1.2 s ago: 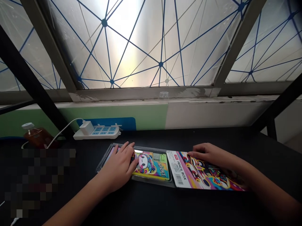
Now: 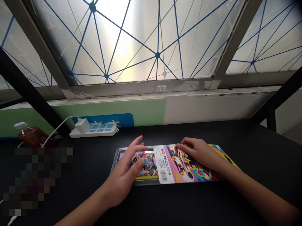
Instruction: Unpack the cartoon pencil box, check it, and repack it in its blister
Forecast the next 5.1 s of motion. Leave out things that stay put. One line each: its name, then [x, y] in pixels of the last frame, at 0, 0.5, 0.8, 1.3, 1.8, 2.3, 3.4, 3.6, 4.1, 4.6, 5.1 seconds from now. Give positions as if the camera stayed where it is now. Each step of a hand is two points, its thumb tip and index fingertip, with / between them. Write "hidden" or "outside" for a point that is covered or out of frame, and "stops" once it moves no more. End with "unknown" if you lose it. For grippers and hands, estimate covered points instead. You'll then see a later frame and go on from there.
colorful cartoon backing card: [196, 164] [195, 164] [184, 163] [157, 163] [158, 163] [158, 164] [154, 152] [150, 159] [142, 173] [148, 169] [155, 144]
clear plastic blister tray: [150, 165] [147, 166] [152, 166] hidden hidden hidden hidden [148, 151] [142, 167] [148, 166] [152, 148]
cartoon pencil box: [147, 164] [145, 165] [148, 165] hidden hidden hidden hidden [146, 151] [141, 165] [148, 165] [151, 148]
left hand: [141, 156]/[146, 150] [108, 135]/[114, 137] [105, 135]/[118, 137] [107, 132]/[121, 135] [123, 150]/[123, 148] [124, 148]/[122, 149] [119, 131]/[124, 142] [123, 135]/[128, 141] [125, 184]/[136, 153] [137, 185]/[146, 153] [127, 137]/[121, 127]
right hand: [176, 143]/[182, 151] [176, 145]/[179, 147] [161, 145]/[162, 140] [136, 147]/[137, 142] [179, 138]/[180, 143] [177, 149]/[178, 149] [181, 143]/[188, 144] [182, 151]/[193, 155] [173, 174]/[182, 174] [176, 169]/[168, 148] [174, 162]/[171, 143]

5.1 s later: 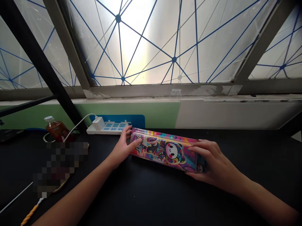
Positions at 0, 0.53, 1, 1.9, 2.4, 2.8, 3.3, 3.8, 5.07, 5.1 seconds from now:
colorful cartoon backing card: [169, 148] [170, 139] [168, 150] [179, 159] [195, 162] [200, 164] [218, 163] [209, 163] [221, 166] [221, 166]
clear plastic blister tray: [166, 151] [168, 149] [167, 159] [169, 162] [170, 164] [165, 165] [162, 165] [159, 164] [146, 166] [146, 166]
cartoon pencil box: [164, 151] [167, 148] [167, 158] [167, 162] [166, 165] [162, 164] [159, 164] [156, 163] [143, 165] [143, 165]
left hand: [141, 138]/[134, 127] [144, 150]/[140, 140] [142, 157]/[147, 148] [145, 190]/[155, 147] [139, 191]/[153, 148] [164, 185]/[157, 148] [162, 182]/[153, 151] [163, 177]/[161, 154] [152, 171]/[153, 158] [152, 171]/[153, 157]
right hand: [188, 168]/[187, 148] [193, 152]/[198, 140] [199, 164]/[192, 150] [177, 195]/[164, 166] [194, 189]/[181, 166] [177, 199]/[165, 164] [186, 178]/[181, 163] [181, 179]/[167, 164] [195, 171]/[175, 163] [195, 171]/[175, 163]

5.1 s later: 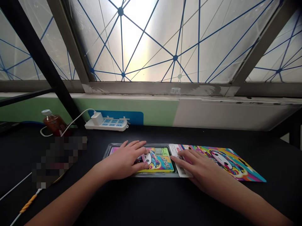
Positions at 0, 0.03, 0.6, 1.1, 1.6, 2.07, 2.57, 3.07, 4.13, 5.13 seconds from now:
colorful cartoon backing card: [215, 163] [215, 163] [211, 161] [166, 185] [169, 186] [170, 186] stops
clear plastic blister tray: [144, 160] [144, 160] [147, 152] [157, 150] [165, 153] [165, 152] stops
cartoon pencil box: [141, 159] [141, 160] [145, 152] [153, 151] [160, 152] [160, 151] [158, 151] [158, 149] [161, 195] [167, 196]
left hand: [149, 165]/[151, 153] [149, 165]/[151, 153] [150, 156]/[154, 146] [142, 148]/[144, 140] [134, 132]/[138, 137] [140, 144]/[141, 138] [138, 144]/[140, 138] [139, 143]/[140, 138] [126, 209]/[132, 193] [130, 216]/[131, 177]
right hand: [190, 166]/[171, 159] [190, 166]/[172, 159] [196, 170]/[173, 158] [128, 208]/[123, 194] [132, 215]/[126, 186] [133, 212]/[126, 183] [143, 187]/[137, 181] [161, 152]/[161, 142] unknown

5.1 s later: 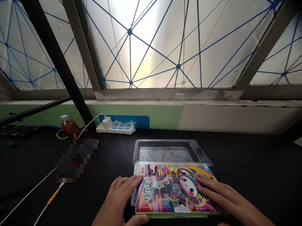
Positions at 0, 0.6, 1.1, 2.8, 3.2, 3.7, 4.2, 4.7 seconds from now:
colorful cartoon backing card: [178, 180] [178, 180] [178, 180] [178, 180] [178, 180] [178, 180] [183, 183] [190, 190]
clear plastic blister tray: [171, 153] [171, 153] [171, 153] [171, 153] [171, 153] [171, 153] [165, 149] [155, 148]
cartoon pencil box: [176, 195] [183, 200] [175, 196] [180, 191] [168, 144] [166, 150] [162, 149] [152, 148]
left hand: [141, 212]/[141, 176] [146, 216]/[141, 171] [144, 216]/[137, 170] [145, 208]/[138, 167] [146, 151]/[141, 134] [147, 152]/[145, 139] [153, 153]/[149, 141] [149, 153]/[149, 142]
right hand: [211, 218]/[198, 188] [204, 182]/[198, 179] [168, 182]/[166, 180] [226, 209]/[224, 185] [198, 154]/[193, 139] [189, 173]/[182, 156] [171, 203]/[161, 171] [176, 175]/[181, 173]

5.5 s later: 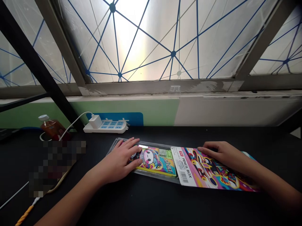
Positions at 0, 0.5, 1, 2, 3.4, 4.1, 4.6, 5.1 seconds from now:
colorful cartoon backing card: [217, 169] [222, 165] [206, 170] [184, 169] [170, 156] [166, 161] [165, 139] [167, 151]
clear plastic blister tray: [145, 161] [147, 160] [158, 167] hidden [170, 151] [166, 157] [167, 146] hidden
cartoon pencil box: [144, 160] [145, 159] [156, 167] hidden [169, 151] [165, 156] [167, 145] hidden
left hand: [142, 159]/[143, 152] [141, 159]/[142, 152] [157, 173]/[158, 159] [142, 148]/[141, 144] [134, 144]/[141, 143] [138, 156]/[139, 137] [139, 152]/[133, 127] [143, 168]/[148, 148]
right hand: [197, 147]/[203, 157] [201, 144]/[205, 150] [189, 145]/[193, 154] [160, 151]/[159, 138] [197, 163]/[195, 153] [186, 166]/[184, 142] [193, 154]/[197, 134] [190, 163]/[180, 156]

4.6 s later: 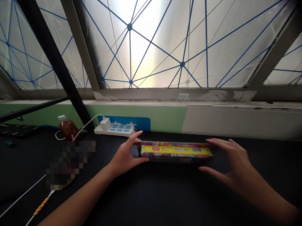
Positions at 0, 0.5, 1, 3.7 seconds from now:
colorful cartoon backing card: [174, 146] [175, 159] [182, 160] [184, 213]
clear plastic blister tray: [175, 154] hidden hidden [163, 155]
cartoon pencil box: [176, 153] hidden hidden [159, 155]
left hand: [146, 157]/[143, 132] [150, 174]/[155, 154] [154, 179]/[152, 144] [147, 160]/[147, 148]
right hand: [203, 164]/[207, 143] [199, 174]/[188, 165] [171, 189]/[158, 163] outside/[134, 207]

